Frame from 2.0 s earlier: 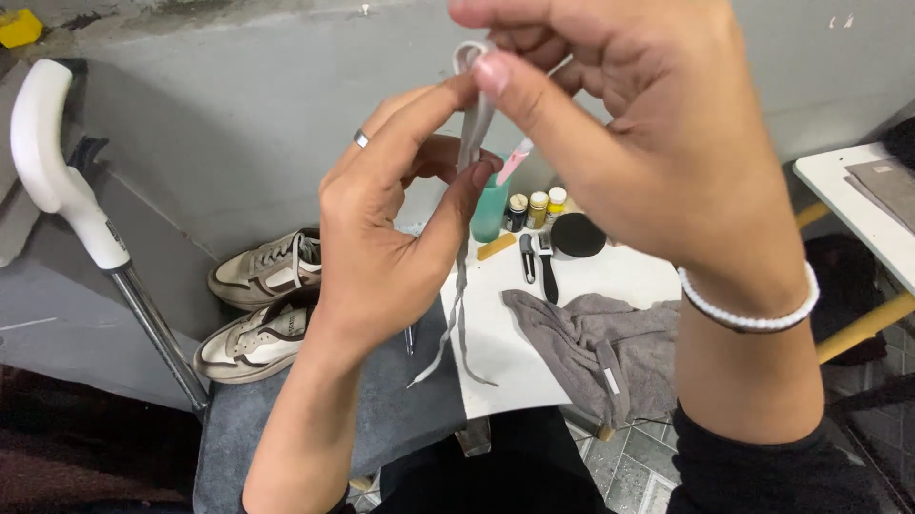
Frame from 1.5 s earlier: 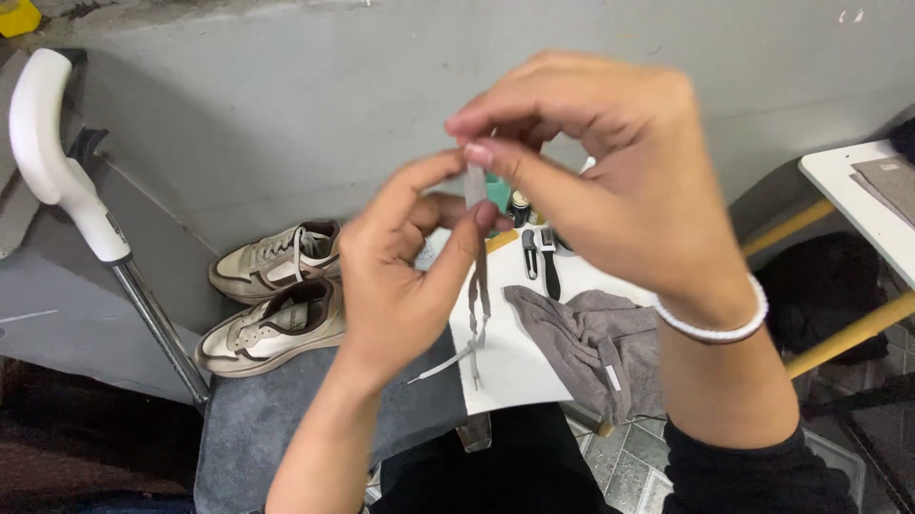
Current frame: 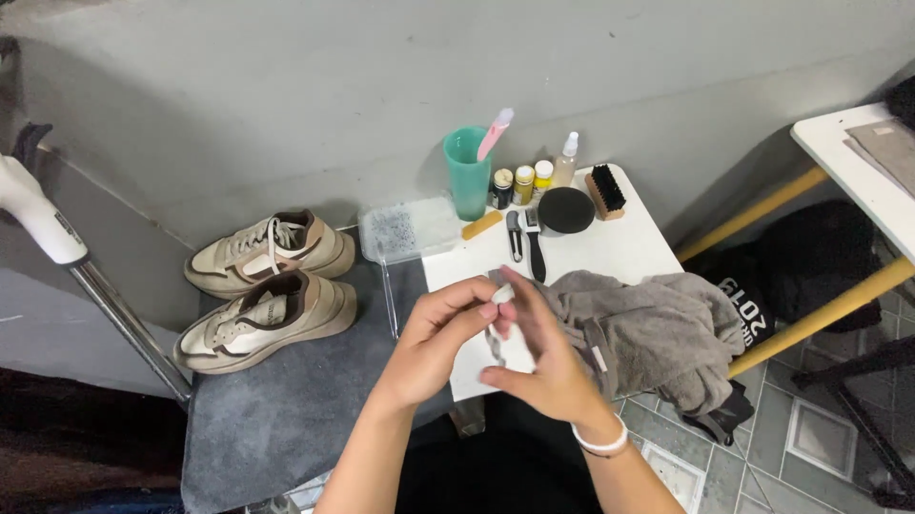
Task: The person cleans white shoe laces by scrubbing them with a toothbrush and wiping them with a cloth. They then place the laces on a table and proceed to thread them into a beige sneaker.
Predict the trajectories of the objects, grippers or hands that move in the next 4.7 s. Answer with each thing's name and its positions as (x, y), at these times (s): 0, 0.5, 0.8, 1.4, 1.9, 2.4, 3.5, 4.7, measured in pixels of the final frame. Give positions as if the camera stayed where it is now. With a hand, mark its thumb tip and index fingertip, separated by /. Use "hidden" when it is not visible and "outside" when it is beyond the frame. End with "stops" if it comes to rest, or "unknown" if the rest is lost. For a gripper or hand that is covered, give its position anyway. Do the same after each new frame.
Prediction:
white shoelace: (499, 317) (497, 317) (477, 307) (468, 317) (458, 332) (470, 340) (466, 343) (460, 330)
grey cloth: (650, 334) (650, 334) (650, 334) (650, 334) (650, 334) (650, 334) (650, 334) (640, 319)
left hand: (496, 305)/(511, 320) (479, 278)/(494, 278) (461, 250)/(462, 267) (468, 259)/(467, 263) (465, 291)/(472, 282) (469, 334)/(481, 320) (437, 341)/(472, 284) (456, 355)/(450, 323)
right hand: (477, 374)/(505, 269) (507, 341)/(474, 326) (488, 367)/(492, 326) (478, 384)/(477, 367) (493, 396)/(466, 368) (485, 338)/(485, 336) (470, 374)/(480, 350) (639, 353)/(697, 324)

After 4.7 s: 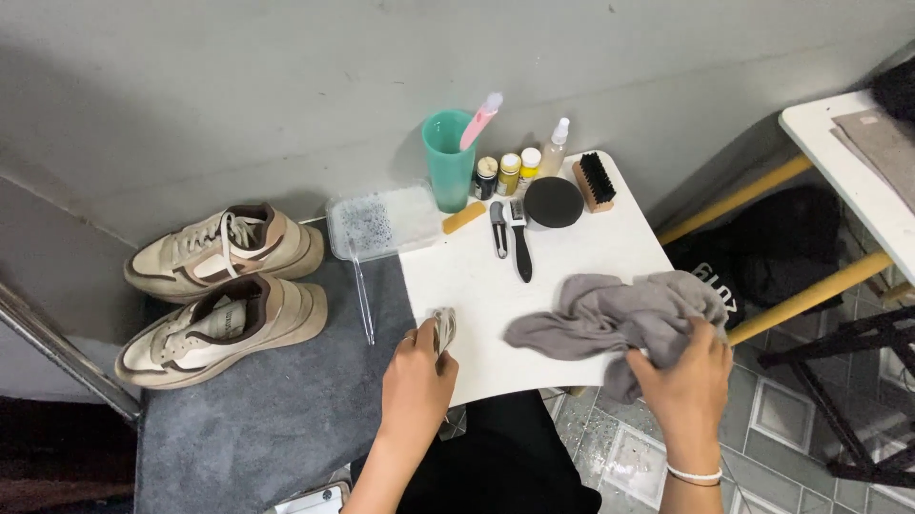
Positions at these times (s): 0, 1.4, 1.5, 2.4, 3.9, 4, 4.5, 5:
white shoelace: (443, 333) (451, 337) (447, 341) (477, 313) (459, 337) stops
grey cloth: (633, 320) (592, 312) stops
pink toothbrush: (475, 130) hidden hidden (507, 128) (505, 144) stops
left hand: (440, 360)/(433, 325) (465, 361)/(425, 305) (458, 369)/(417, 314) (472, 323)/(476, 292) (455, 371)/(447, 349) (452, 369)/(448, 348) (451, 372)/(448, 352) (450, 374)/(447, 357)
right hand: (631, 355)/(690, 325) (464, 143)/(453, 144) (477, 128)/(459, 132) (555, 138)/(520, 135) (534, 160)/(519, 144) (535, 161)/(518, 146) (534, 160)/(519, 145) (534, 165)/(514, 152)

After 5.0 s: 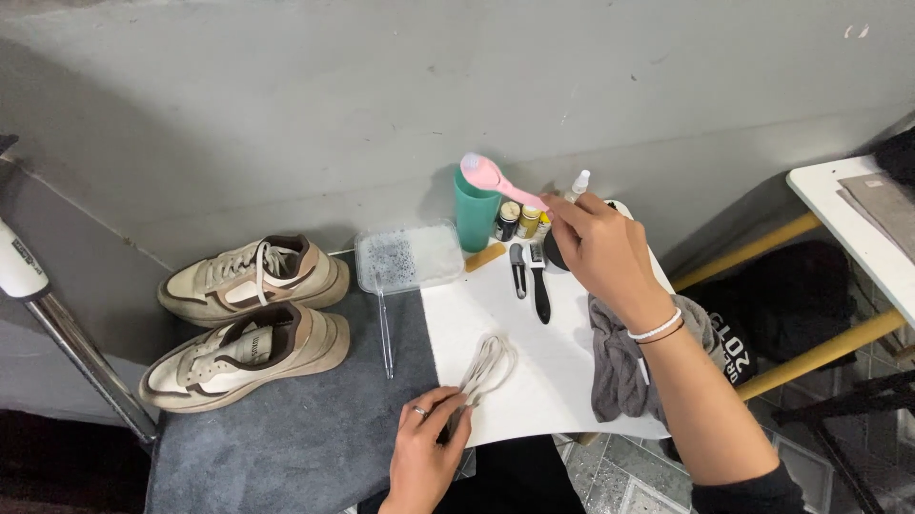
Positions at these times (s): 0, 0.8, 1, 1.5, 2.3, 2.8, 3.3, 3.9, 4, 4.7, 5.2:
pink toothbrush: (533, 200) (533, 206) (539, 235) (518, 415) (538, 381) (539, 378) (533, 382) (526, 411) (542, 389) (537, 400) (539, 381)
left hand: (468, 415)/(466, 398) (463, 413)/(463, 396) (467, 416)/(462, 400) (466, 412)/(469, 395) (467, 416)/(469, 404) (466, 415)/(468, 406) (466, 414)/(468, 404) (466, 415)/(468, 409) (466, 413)/(468, 412) stops
right hand: (561, 216)/(542, 203) (555, 225)/(545, 205) (568, 258)/(553, 234) (540, 443)/(527, 416) (561, 408)/(548, 388) (564, 404)/(551, 383) (555, 408)/(546, 381) (546, 432)/(534, 410) (560, 417)/(550, 395) (557, 425)/(548, 401) (558, 403)/(550, 382)

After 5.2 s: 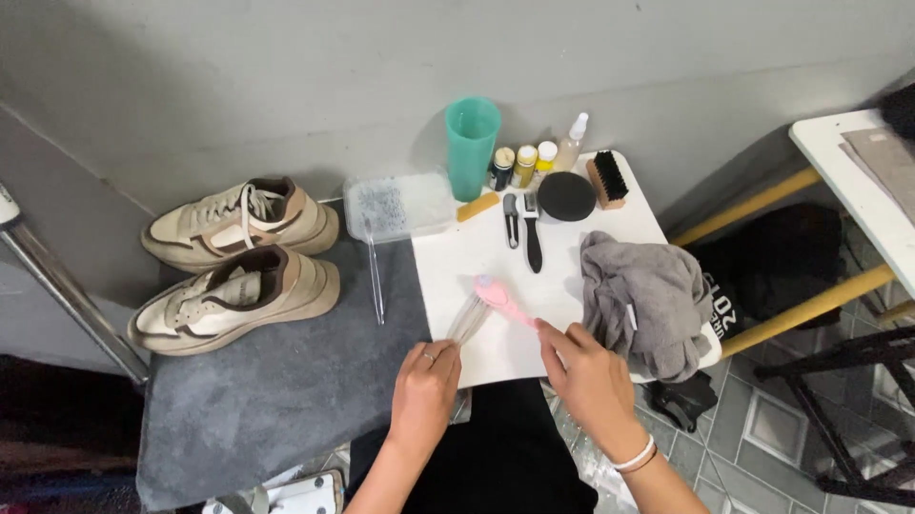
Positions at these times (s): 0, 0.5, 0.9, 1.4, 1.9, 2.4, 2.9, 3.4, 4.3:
pink toothbrush: (528, 321) (518, 332) (525, 318) (508, 347) (527, 332) (528, 321) (512, 344) (522, 338) (527, 315)
right hand: (545, 342)/(538, 323) (537, 354)/(529, 332) (544, 339)/(537, 317) (527, 365)/(518, 346) (545, 350)/(539, 337) (544, 344)/(539, 322) (529, 360)/(521, 341) (540, 357)/(536, 342) (548, 336)/(542, 318)

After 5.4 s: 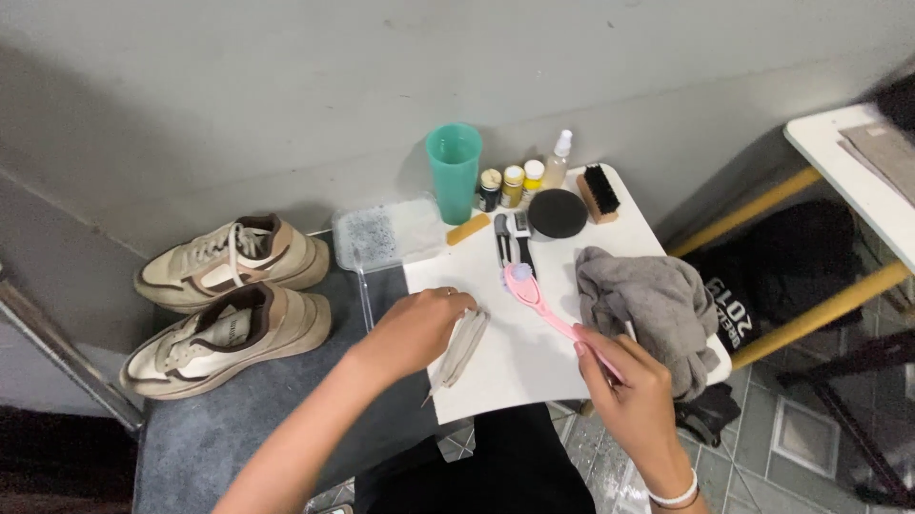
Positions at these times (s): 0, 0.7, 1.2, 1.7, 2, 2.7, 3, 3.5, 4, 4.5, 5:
white shoelace: (462, 347) (454, 358) (505, 330) (475, 359) (469, 366) (477, 341) (463, 364) (461, 364) (469, 354) stops
pink toothbrush: (562, 327) (576, 342) (596, 299) (524, 151) (482, 146) (496, 146) (502, 166) (507, 224) (510, 380) (517, 393) (505, 388)
left hand: (445, 314)/(471, 316) (436, 317)/(442, 336) (473, 325)/(471, 330) (446, 395)/(444, 359) (461, 405)/(438, 349) (493, 352)/(470, 335) (461, 399)/(435, 363) (460, 409)/(444, 382) (454, 403)/(455, 386) stops
right hand: (582, 352)/(576, 328) (594, 369)/(593, 342) (616, 327)/(610, 303) (547, 154)/(533, 151) (522, 135)/(521, 157) (521, 146)/(506, 155) (524, 167)/(509, 170) (540, 246)/(516, 228) (530, 397)/(518, 381) (540, 414)/(530, 395) (527, 407)/(515, 389)

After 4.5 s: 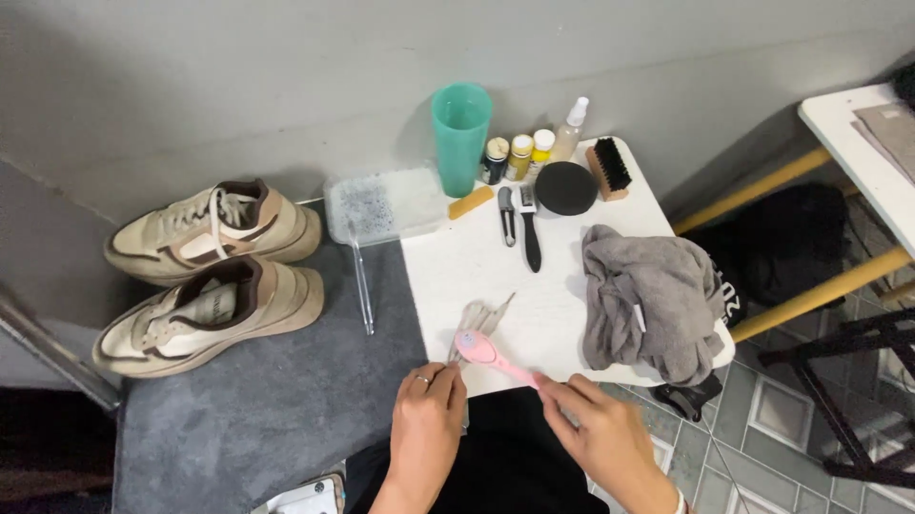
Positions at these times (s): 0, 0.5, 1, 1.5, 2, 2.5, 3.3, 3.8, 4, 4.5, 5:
pink toothbrush: (522, 374) (509, 369) (511, 357) (523, 353) (511, 367) (514, 371) (511, 372) (516, 365) (539, 332) (539, 342) (545, 330)
left hand: (456, 381)/(456, 368) (455, 383)/(457, 370) (451, 386)/(458, 378) (451, 387)/(458, 380) (452, 382)/(458, 376) (453, 384)/(458, 375) (455, 382)/(458, 373) (451, 384)/(457, 375) (448, 386)/(456, 376) (469, 386)/(456, 366) (453, 396)/(458, 391)
right hand: (546, 396)/(535, 377) (532, 389)/(520, 370) (533, 374)/(521, 357) (541, 375)/(533, 357) (534, 388)/(524, 367) (534, 391)/(526, 370) (535, 391)/(525, 369) (535, 381)/(527, 358) (555, 355)/(551, 333) (559, 367)/(555, 342) (563, 350)/(560, 330)

